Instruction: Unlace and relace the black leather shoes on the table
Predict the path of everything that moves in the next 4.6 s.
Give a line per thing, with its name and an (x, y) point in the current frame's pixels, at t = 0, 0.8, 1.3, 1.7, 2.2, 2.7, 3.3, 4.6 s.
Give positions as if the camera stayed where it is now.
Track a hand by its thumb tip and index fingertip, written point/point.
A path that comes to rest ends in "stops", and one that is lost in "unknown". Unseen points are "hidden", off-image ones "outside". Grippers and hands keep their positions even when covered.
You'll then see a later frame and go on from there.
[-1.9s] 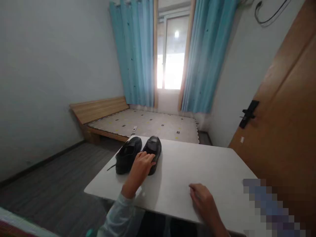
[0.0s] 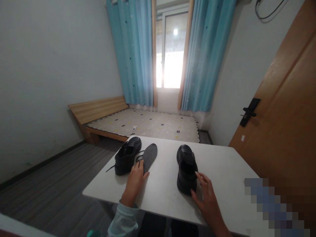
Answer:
dark gray insole: (149, 158) (163, 159) (170, 166) (170, 167) stops
black shoelace: (139, 157) (139, 157) (139, 157) (139, 157) (139, 157) (149, 156) (156, 170) (157, 168)
left hand: (146, 171)/(144, 161) (163, 170)/(160, 163) (173, 175)/(169, 167) (172, 177)/(171, 175) (149, 162)/(149, 154) (148, 158)/(150, 156) (164, 162)/(165, 160) (167, 151)/(166, 148)

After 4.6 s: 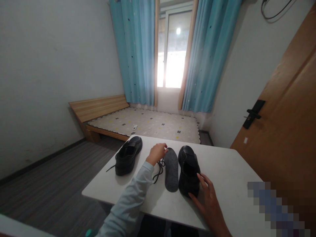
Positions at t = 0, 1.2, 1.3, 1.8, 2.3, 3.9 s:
black leather shoe: (189, 170) (189, 171) (190, 172) hidden hidden (185, 152)
dark gray insole: (171, 169) (174, 165) (177, 162) (189, 189) (188, 194) (196, 188)
black shoelace: (159, 169) (159, 162) stops
left hand: (168, 151)/(167, 148) (173, 139)/(176, 139) (174, 137)/(177, 136) (188, 151)/(191, 151) (189, 160)/(193, 159) (196, 164)/(194, 165)
right hand: (193, 191)/(198, 175) (195, 190)/(198, 174) (199, 188)/(198, 175) (196, 165)/(193, 158) unknown

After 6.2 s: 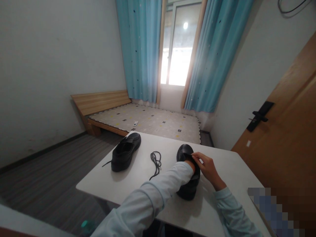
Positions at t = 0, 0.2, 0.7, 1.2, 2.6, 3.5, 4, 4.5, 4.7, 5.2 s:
black leather shoe: (192, 179) (192, 178) (192, 177) (187, 178) (190, 167) (190, 165) (187, 175) (187, 172) stops

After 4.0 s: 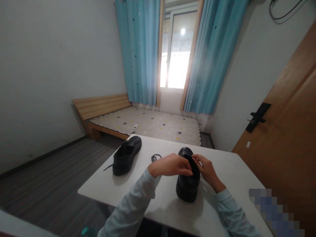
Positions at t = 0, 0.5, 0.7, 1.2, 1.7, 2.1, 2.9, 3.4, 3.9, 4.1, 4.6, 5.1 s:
black shoelace: (156, 159) (157, 169) (157, 169) (158, 169) (159, 170) (166, 170) (171, 165) stops
left hand: (191, 175)/(192, 173) (154, 159)/(157, 157) (153, 161)/(156, 158) (156, 159)/(157, 160) (171, 151)/(169, 150) (173, 141)/(171, 140) (180, 151)/(181, 152) (179, 153)/(180, 153) (176, 153)/(176, 153) (176, 155)/(176, 155) (177, 155)/(178, 155) (179, 154)/(178, 155)
right hand: (194, 159)/(191, 158) (193, 158)/(191, 157) (193, 158)/(191, 157) (193, 159)/(190, 157) (194, 158)/(190, 156) (193, 161)/(187, 157) (189, 166)/(183, 165) (183, 158)/(182, 154) (184, 160)/(183, 156) (184, 161)/(181, 156) (185, 157)/(181, 154) (185, 158)/(180, 155)

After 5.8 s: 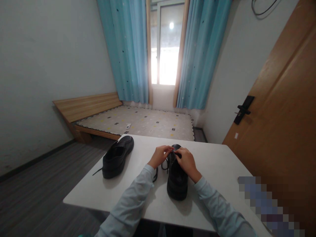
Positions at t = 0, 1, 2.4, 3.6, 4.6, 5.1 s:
black shoelace: (163, 166) (180, 148) (158, 178) (156, 158) (185, 155) (158, 171)
left hand: (172, 150)/(174, 150) (178, 162)/(176, 149) (178, 153)/(180, 152) (184, 156)/(183, 155) (181, 156)/(181, 148) (170, 158)/(173, 150)
right hand: (176, 154)/(173, 154) (190, 142)/(190, 144) (181, 154)/(183, 149) (186, 156)/(186, 152) (188, 155)/(191, 155) (203, 143)/(205, 145)

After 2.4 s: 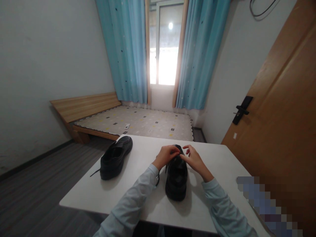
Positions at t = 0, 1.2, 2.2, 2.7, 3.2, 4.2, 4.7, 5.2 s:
black shoelace: (158, 178) (156, 158) (185, 156) (158, 171) (156, 173) (159, 170) (160, 175) (160, 175)
left hand: (179, 153)/(180, 153) (184, 156)/(183, 155) (181, 156)/(181, 148) (171, 158)/(173, 150) (163, 166)/(165, 163) (165, 144)/(166, 143) (180, 154)/(180, 152) (181, 154)/(180, 154)
right hand: (181, 155)/(183, 149) (186, 156)/(186, 152) (188, 155)/(191, 155) (203, 143)/(205, 145) (206, 141)/(207, 142) (189, 146)/(190, 147) (181, 152)/(181, 152) (182, 151)/(181, 151)

